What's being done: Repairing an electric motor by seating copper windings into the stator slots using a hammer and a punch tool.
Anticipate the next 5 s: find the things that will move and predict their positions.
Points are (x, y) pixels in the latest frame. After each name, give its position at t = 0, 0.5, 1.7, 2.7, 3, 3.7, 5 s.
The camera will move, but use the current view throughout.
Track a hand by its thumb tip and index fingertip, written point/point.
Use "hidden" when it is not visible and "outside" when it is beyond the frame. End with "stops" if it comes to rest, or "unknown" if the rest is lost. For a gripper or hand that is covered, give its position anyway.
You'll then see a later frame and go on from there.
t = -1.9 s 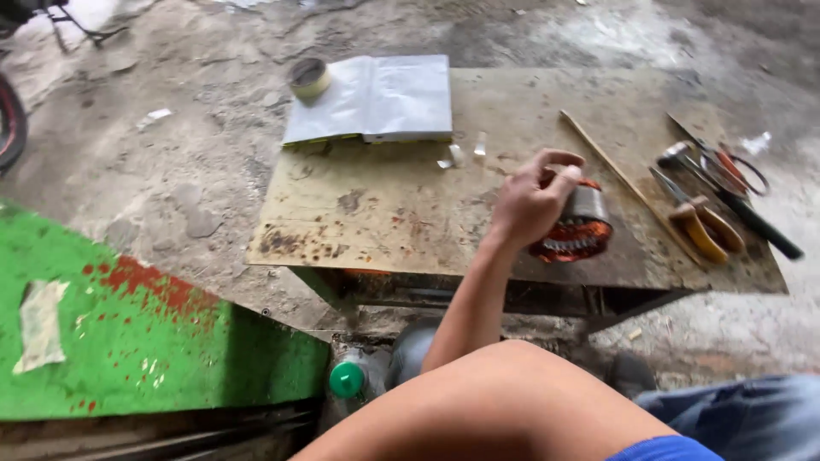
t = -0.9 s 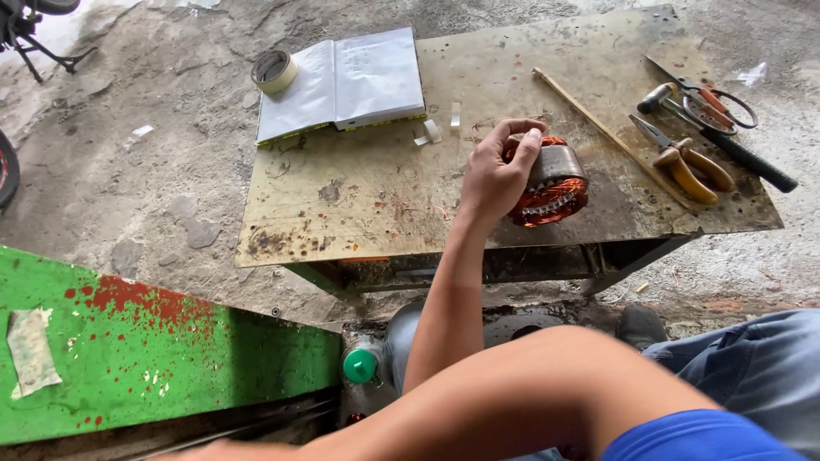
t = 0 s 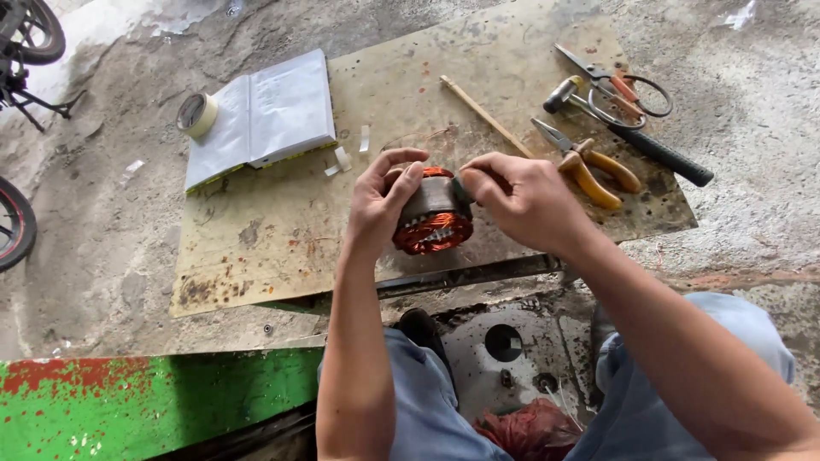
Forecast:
copper-wound motor stator: (432, 211) (431, 211) (467, 199) (467, 199) (474, 195) (473, 193) (470, 188)
left hand: (418, 165)/(425, 153) (415, 166)/(424, 153) (457, 294)/(448, 262) (465, 283)/(451, 237) (494, 237)/(506, 226) (483, 232)/(465, 197) (474, 221)/(453, 192)
right hand: (471, 179)/(461, 173) (474, 206)/(463, 167) (466, 293)/(469, 275) (516, 254)/(517, 223) (516, 251)/(509, 240) (496, 241)/(489, 236) (615, 151)/(628, 124)

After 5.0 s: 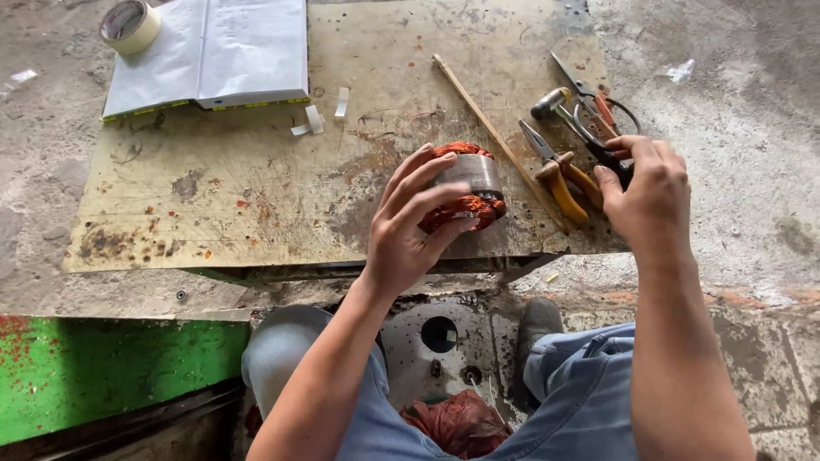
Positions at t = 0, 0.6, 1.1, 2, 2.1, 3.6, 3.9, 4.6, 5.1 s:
soft-faced mallet with black grip: (597, 149) (583, 121) (568, 244) (572, 242) (585, 234) (567, 255) (561, 250) (524, 268) (582, 253)
yellow-handled pliers: (559, 170) (540, 178) stops
left hand: (470, 221)/(458, 187) (464, 225)/(457, 198) (467, 231)/(461, 207) (449, 233)/(463, 213) (449, 231)/(461, 213) (472, 233)/(444, 162) (465, 224)/(451, 165) (462, 227)/(453, 161) (470, 237)/(464, 155)
right hand: (596, 175)/(612, 152) (575, 162)/(581, 128) (578, 280)/(566, 221) (581, 280)/(569, 217) (587, 277)/(583, 214) (579, 292)/(576, 239) (569, 287)/(561, 236) (552, 299)/(532, 259) (587, 288)/(603, 236)

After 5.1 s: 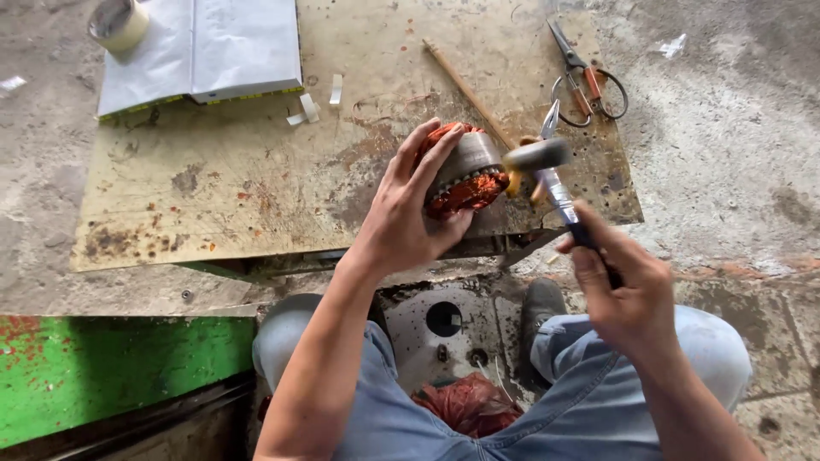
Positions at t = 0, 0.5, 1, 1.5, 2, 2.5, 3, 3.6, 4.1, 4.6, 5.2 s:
copper-wound motor stator: (464, 170) (460, 180) (387, 193) (429, 176) (425, 178) (426, 176) (428, 181) (426, 182) (434, 177) stops
soft-faced mallet with black grip: (575, 224) (616, 216) (525, 234) (554, 211) (542, 227) (528, 233) (537, 237) (513, 238) (536, 231) (528, 238) (515, 232)
small dark metal block: hidden hidden (414, 168) (463, 159) (462, 159) (462, 154) (462, 157) (457, 160) (462, 152) stops
left hand: (465, 215)/(455, 133) (500, 170)/(463, 126) (397, 202)/(399, 139) (447, 205)/(441, 146) (439, 207)/(436, 189) (442, 204)/(440, 197) (450, 204)/(418, 159) (443, 205)/(426, 152) (447, 205)/(428, 151) (454, 211)/(430, 152) (456, 215)/(426, 152)
right hand: (581, 258)/(595, 205) (618, 240)/(626, 198) (533, 264)/(534, 213) (555, 243)/(566, 189) (546, 256)/(552, 204) (547, 266)/(544, 211) (550, 270)/(546, 218) (530, 264)/(504, 230) (547, 266)/(546, 211) (543, 270)/(543, 215) (539, 274)/(526, 220)

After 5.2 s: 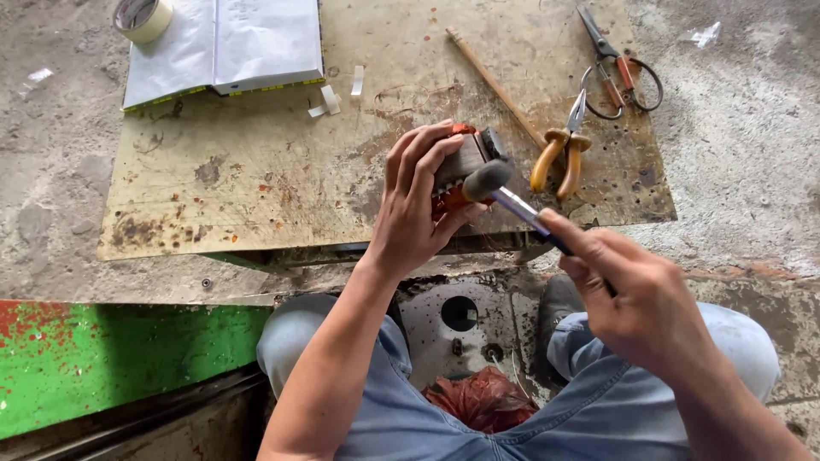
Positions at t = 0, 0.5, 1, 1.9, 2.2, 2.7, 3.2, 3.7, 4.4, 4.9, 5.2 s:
soft-faced mallet with black grip: (545, 228) (555, 233) (612, 213) (616, 216) (601, 216) (571, 225) (593, 202) (564, 211) (539, 214) (543, 216) (549, 229)
small dark metal block: (492, 145) (491, 149) (483, 150) (429, 154) (405, 150) (412, 155) (424, 148) (422, 149) hidden hidden hidden
left hand: (483, 209)/(455, 143) (478, 204)/(453, 145) (469, 108)/(431, 159) (446, 104)/(457, 108) (434, 136)/(441, 103) (456, 204)/(455, 173) (463, 212)/(457, 172) (467, 209)/(456, 181) (469, 211)/(440, 148) (472, 216)/(434, 136) (470, 215)/(443, 150)
right hand: (568, 272)/(558, 215) (571, 270)/(563, 214) (612, 245)/(621, 191) (617, 250)/(625, 194) (601, 248)/(609, 195) (575, 260)/(581, 206) (589, 249)/(594, 184) (565, 256)/(557, 198) (574, 250)/(541, 196) (564, 258)/(543, 203) (564, 267)/(562, 210)

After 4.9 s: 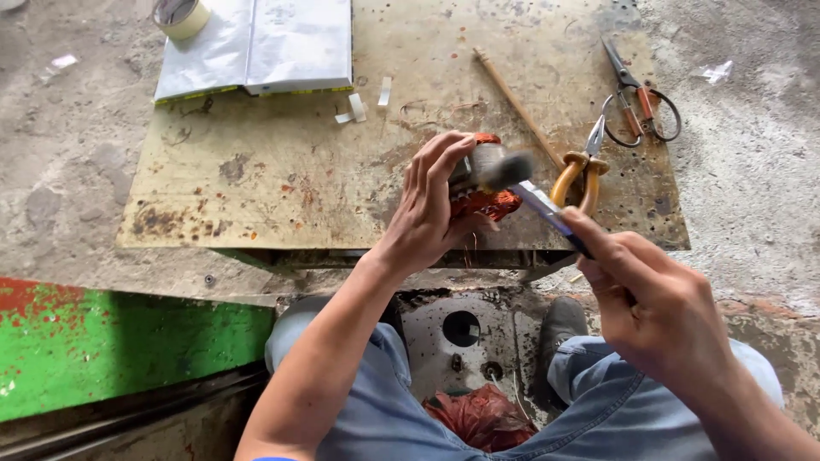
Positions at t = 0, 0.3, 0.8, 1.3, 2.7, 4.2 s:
soft-faced mallet with black grip: (569, 232) (572, 245) (576, 250) (625, 245) (576, 249) (568, 238)
left hand: (496, 227)/(467, 147) (495, 226)/(475, 161) (495, 240)/(481, 162) (493, 170)/(481, 118) (504, 219)/(501, 190) (501, 229)/(480, 164)
right hand: (586, 275)/(570, 219) (584, 284)/(586, 228) (578, 288)/(582, 234) (630, 272)/(629, 228) (585, 277)/(581, 232) (596, 273)/(580, 217)

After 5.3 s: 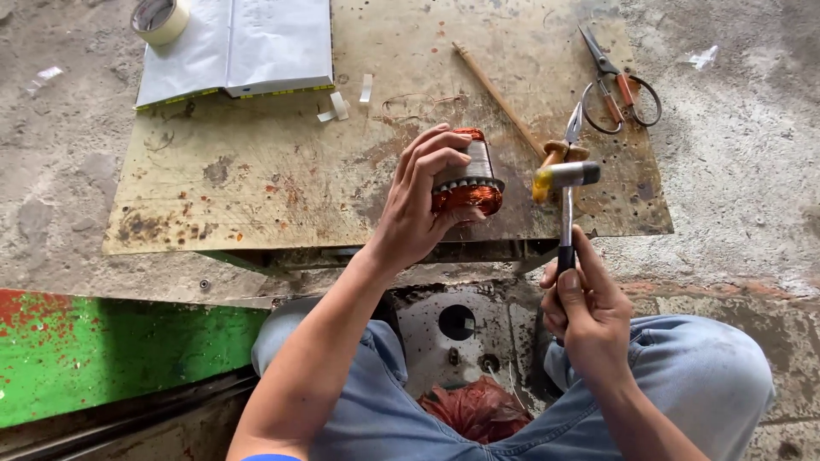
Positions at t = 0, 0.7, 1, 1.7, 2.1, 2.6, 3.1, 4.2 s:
copper-wound motor stator: (464, 173) (471, 177) (475, 177) (488, 170) (461, 182) (459, 185) (454, 181) (475, 184)
soft-faced mallet with black grip: (566, 246) (579, 245) (582, 263) (532, 262) (563, 293) (479, 280) (528, 290) (536, 293)
small dark metal block: hidden hidden hidden (481, 140) (435, 162) hidden hidden hidden
left hand: (481, 217)/(463, 159) (459, 206)/(472, 143) (491, 162)/(490, 149) (514, 150)/(506, 153) (463, 166)/(466, 152) (452, 165)/(477, 164) (428, 150)/(428, 118) (497, 124)/(495, 150)
right hand: (562, 281)/(580, 227) (578, 278)/(588, 226) (577, 292)/(589, 251) (538, 294)/(542, 261) (551, 316)/(567, 281) (487, 314)/(498, 269) (521, 315)/(537, 274) (528, 306)/(539, 276)

